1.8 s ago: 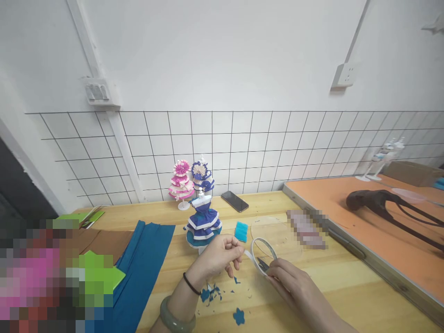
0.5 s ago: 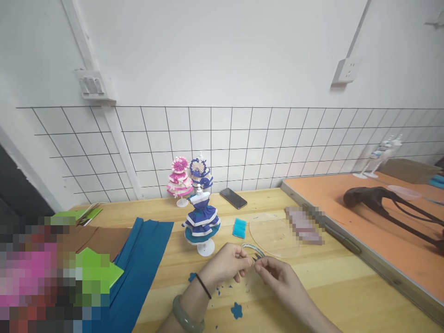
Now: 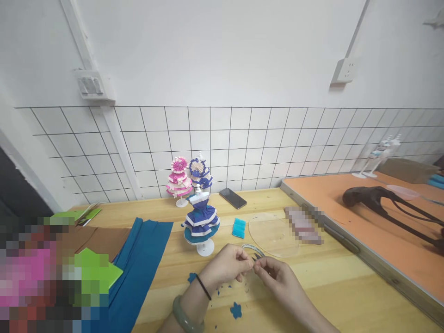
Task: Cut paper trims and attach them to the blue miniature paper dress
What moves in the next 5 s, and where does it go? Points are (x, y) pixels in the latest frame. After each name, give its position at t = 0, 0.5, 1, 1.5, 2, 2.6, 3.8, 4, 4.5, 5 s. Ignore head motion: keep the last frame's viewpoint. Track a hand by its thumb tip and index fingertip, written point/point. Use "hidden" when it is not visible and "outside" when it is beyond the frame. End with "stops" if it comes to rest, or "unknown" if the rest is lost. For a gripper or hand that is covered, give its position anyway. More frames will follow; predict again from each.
thin white tape roll: (253, 254) (252, 254) (253, 255) (253, 256) (253, 257) (258, 251) (261, 251) stops
yellow-handled thread snips: (258, 260) (258, 260) (258, 260) (268, 269) (280, 281) (268, 279) (282, 260) (271, 283) stops
left hand: (253, 265)/(251, 270) (249, 256)/(248, 261) (251, 253)/(249, 260) (248, 253)/(246, 258) (248, 254)/(248, 259) (249, 244)/(251, 249) (253, 245)/(256, 250) (252, 245)/(256, 250) (256, 249)/(259, 253) (256, 250)/(260, 252)
right hand: (254, 265)/(254, 276) (257, 266)/(259, 276) (257, 267)/(263, 281) (275, 276)/(273, 282) (288, 283)/(281, 286) (267, 271)/(260, 283) (274, 253)/(273, 272) (269, 266)/(262, 289) (265, 259)/(260, 279) (264, 256)/(262, 279)

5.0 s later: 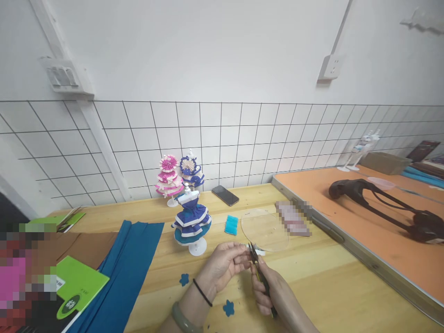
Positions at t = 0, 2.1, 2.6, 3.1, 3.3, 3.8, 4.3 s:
thin white tape roll: (253, 251) (256, 261) (257, 263) stops
yellow-handled thread snips: (262, 277) hidden (271, 308) stops
left hand: (247, 247)/(251, 249) (248, 247)/(247, 253) (251, 247)/(254, 255) (251, 243)/(257, 257) (249, 244)/(256, 256) (250, 245)/(257, 249) (247, 239)/(256, 249)

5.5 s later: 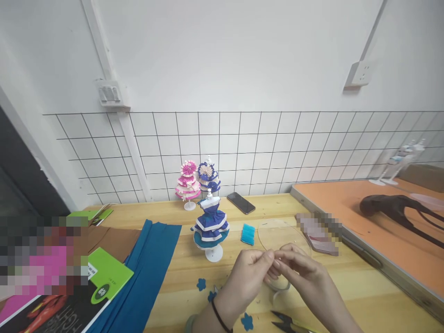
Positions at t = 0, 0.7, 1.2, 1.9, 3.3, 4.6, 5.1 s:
thin white tape roll: (277, 277) (277, 277) (278, 277) (274, 278) (271, 271) stops
left hand: (275, 249)/(285, 270) (269, 242)/(290, 273) (266, 240)/(288, 272) (249, 252)/(249, 270) (211, 210)/(205, 184) (212, 208)/(215, 190) (211, 206)/(211, 193)
right hand: (275, 262)/(269, 259) (275, 264)/(274, 265) (279, 262)/(280, 273) (261, 258)/(260, 255) (223, 224)/(216, 205) (225, 224)/(217, 204) (223, 224)/(214, 207)

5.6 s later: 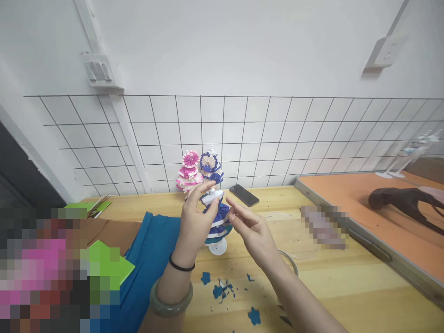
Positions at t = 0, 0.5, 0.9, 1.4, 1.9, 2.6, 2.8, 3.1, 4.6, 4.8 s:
teal paper flower cutout: (255, 316) (255, 316) (255, 316) (255, 316) (255, 316) (255, 316) (255, 316) (242, 332) (249, 249) (265, 231)
blue miniature paper dress with teal hem on a white stand: (218, 220) (218, 220) (217, 219) (219, 219) (219, 221) (220, 221) (219, 220) (219, 220) (222, 220) (224, 214)
left hand: (216, 199)/(215, 183) (217, 200)/(218, 183) (216, 200)/(217, 183) (217, 201)/(218, 182) (219, 201)/(213, 176) (219, 202)/(215, 177) (219, 202)/(216, 177) (219, 203)/(217, 178) (220, 200)/(213, 177) (246, 220)/(244, 216)
right hand: (230, 215)/(225, 198) (227, 217)/(221, 201) (229, 215)/(225, 200) (229, 228)/(232, 243) (267, 302)/(262, 312) (263, 312)/(260, 326) (264, 310)/(261, 325) (257, 324)/(249, 332) (247, 242)/(240, 232) (261, 230)/(255, 220)

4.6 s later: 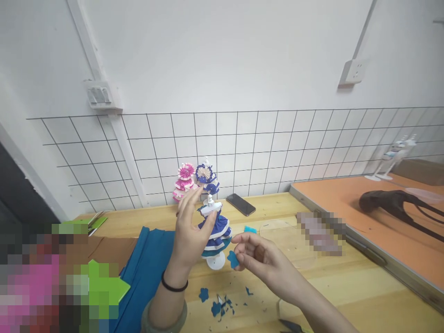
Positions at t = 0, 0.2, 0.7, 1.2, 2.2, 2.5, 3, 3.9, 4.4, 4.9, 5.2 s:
teal paper flower cutout: (233, 259) (249, 241) (260, 237) (258, 240) (233, 224) (220, 215) (219, 212) stops
left hand: (212, 212)/(205, 190) (236, 231)/(235, 227) (245, 239)/(250, 249) (245, 241)/(250, 251) (209, 211)/(203, 194) (214, 216)/(201, 189) (214, 215)/(205, 190) stops
right hand: (238, 252)/(233, 243) (251, 240)/(246, 231) (263, 232)/(259, 223) (253, 238)/(251, 222) (236, 225)/(237, 210) (225, 216)/(226, 201) (223, 213)/(226, 202) (221, 211)/(224, 200) (219, 210)/(224, 197) (224, 211)/(226, 202) (219, 211)/(220, 201)

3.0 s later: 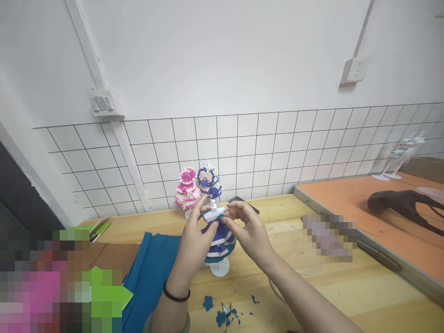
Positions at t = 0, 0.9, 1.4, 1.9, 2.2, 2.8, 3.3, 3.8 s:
right hand: (225, 218)/(229, 207) (223, 216)/(226, 205) (221, 215)/(226, 202) (226, 216)/(229, 207) (221, 216)/(222, 206) (247, 244)/(243, 238) (261, 280)/(256, 275) (270, 292)/(265, 286)

